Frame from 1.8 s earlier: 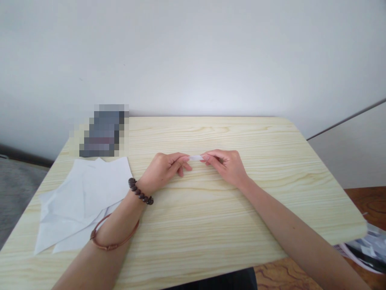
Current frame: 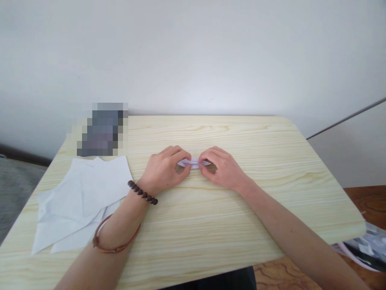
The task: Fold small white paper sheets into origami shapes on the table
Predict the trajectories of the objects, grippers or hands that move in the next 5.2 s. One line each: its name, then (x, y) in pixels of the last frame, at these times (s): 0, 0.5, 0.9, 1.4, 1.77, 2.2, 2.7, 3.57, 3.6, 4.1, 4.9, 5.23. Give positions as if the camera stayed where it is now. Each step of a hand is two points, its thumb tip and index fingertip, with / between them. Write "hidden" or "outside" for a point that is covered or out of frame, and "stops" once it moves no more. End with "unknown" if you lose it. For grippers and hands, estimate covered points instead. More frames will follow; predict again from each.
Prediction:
small white origami boat: (194, 164) (195, 165) (194, 165) (194, 163) (194, 164) (195, 164) (194, 159) (192, 161) (193, 161) (191, 155) stops
left hand: (188, 165)/(189, 161) (192, 166)/(191, 163) (193, 167)/(192, 163) (193, 167)/(194, 161) (193, 167)/(193, 160) (192, 167)/(192, 165) (186, 162)/(183, 159) (183, 159)/(186, 162) (183, 159)/(186, 162) (180, 155)/(182, 157) (181, 157)/(182, 156) (182, 159)/(182, 158)
right hand: (202, 166)/(200, 165) (201, 164)/(198, 164) (199, 166)/(197, 163) (199, 166)/(196, 162) (199, 166)/(197, 163) (198, 166)/(197, 164) (202, 163)/(202, 159) (204, 158)/(202, 159) (204, 158)/(202, 160) (203, 156)/(203, 152) (205, 154)/(202, 153) (206, 153)/(202, 152)

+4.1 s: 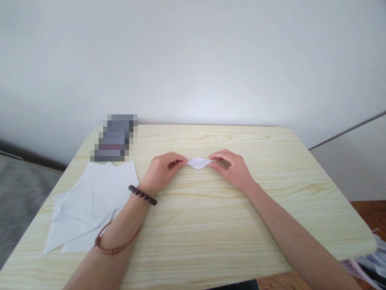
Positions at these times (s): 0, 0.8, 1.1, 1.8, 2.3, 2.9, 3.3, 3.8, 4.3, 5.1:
small white origami boat: (198, 163) (198, 165) (199, 165) (205, 157) (282, 138) stops
left hand: (187, 162)/(189, 164) (188, 164)/(188, 163) (189, 166)/(188, 165) (189, 166)/(189, 159) (195, 171)/(195, 155) (190, 172)/(185, 156) (173, 166)/(164, 153) (145, 168)/(149, 160) (123, 170)/(134, 151) (124, 209)/(115, 187)
right hand: (209, 164)/(208, 159) (210, 162)/(207, 161) (211, 161)/(208, 159) (218, 156)/(215, 154) (290, 141)/(288, 139) (290, 145)/(292, 138) (222, 157)/(216, 155) (200, 164)/(195, 160) stops

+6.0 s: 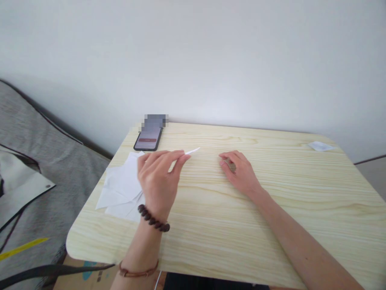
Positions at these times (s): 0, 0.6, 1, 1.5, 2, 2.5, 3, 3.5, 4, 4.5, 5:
small white paper sheet: (188, 153) (211, 160) (212, 161) (217, 153) (220, 166) (223, 166) (220, 167) (219, 165) (219, 167) (220, 169) (221, 170)
left hand: (186, 156)/(184, 157) (224, 163)/(222, 166) (209, 158)/(212, 155) (212, 153)/(208, 143) (212, 157)/(216, 158) (217, 159)/(215, 155) (220, 159)/(220, 159) (220, 158)/(218, 164) (218, 156)/(214, 167) (220, 157)/(217, 168) (222, 166)/(219, 172)
right hand: (223, 163)/(219, 158) (232, 153)/(224, 151) (226, 160)/(223, 158) (234, 155)/(233, 149) (233, 161)/(226, 158) (241, 161)/(227, 157) (232, 159)/(228, 160) (231, 160)/(227, 160) stops

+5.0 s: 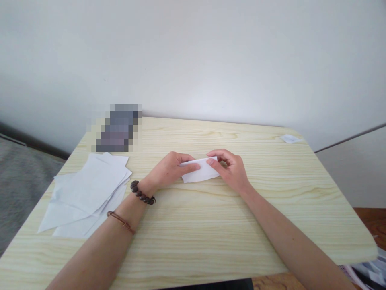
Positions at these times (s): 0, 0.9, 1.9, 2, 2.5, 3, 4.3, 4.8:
left hand: (201, 165)/(198, 171) (201, 167)/(196, 164) (201, 164)/(198, 163) (201, 164)/(198, 162) (201, 169)/(199, 165) (194, 151)/(198, 158) (193, 162)/(197, 156) (194, 164)/(196, 159)
right hand: (208, 161)/(207, 158) (206, 162)/(206, 160) (208, 160)/(206, 159) (215, 156)/(208, 159) (212, 161)/(207, 156) (217, 155)/(215, 153) (215, 158)/(206, 156) (217, 158)/(204, 158)

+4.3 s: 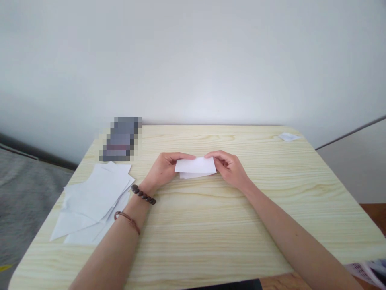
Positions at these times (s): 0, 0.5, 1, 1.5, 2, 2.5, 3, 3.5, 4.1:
left hand: (192, 166)/(196, 160) (193, 168)/(194, 163) (189, 162)/(192, 159) (186, 154)/(191, 155) (193, 166)/(194, 165) (181, 161)/(193, 157) (193, 171)/(196, 164) (189, 167)/(194, 161) (184, 166)/(195, 163)
right hand: (213, 161)/(205, 159) (215, 161)/(202, 161) (215, 163)/(203, 164) (216, 163)/(204, 165) (209, 171)/(201, 164) (210, 163)/(206, 160) (208, 170)/(201, 164) (209, 170)/(200, 162) (214, 162)/(203, 163)

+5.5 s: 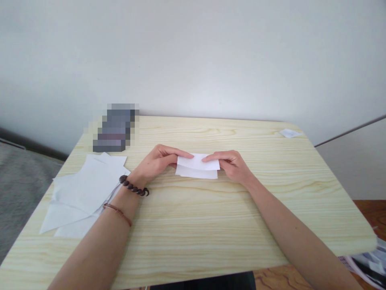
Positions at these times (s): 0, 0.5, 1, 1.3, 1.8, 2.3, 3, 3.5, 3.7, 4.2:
left hand: (182, 159)/(193, 158) (184, 156)/(192, 152) (185, 153)/(192, 151) (184, 151)/(191, 150) (185, 150)/(190, 149) (183, 149)/(189, 149) (186, 148)/(190, 152) (187, 148)/(189, 151) (188, 149)/(188, 153) (189, 149)/(188, 154)
right hand: (215, 161)/(202, 163) (210, 164)/(202, 156) (215, 163)/(198, 163) (213, 164)/(196, 164) (214, 162)/(202, 161) (215, 161)/(202, 161) (214, 162)/(200, 164) (213, 162)/(200, 164) (214, 162)/(200, 165) (213, 163)/(200, 156)

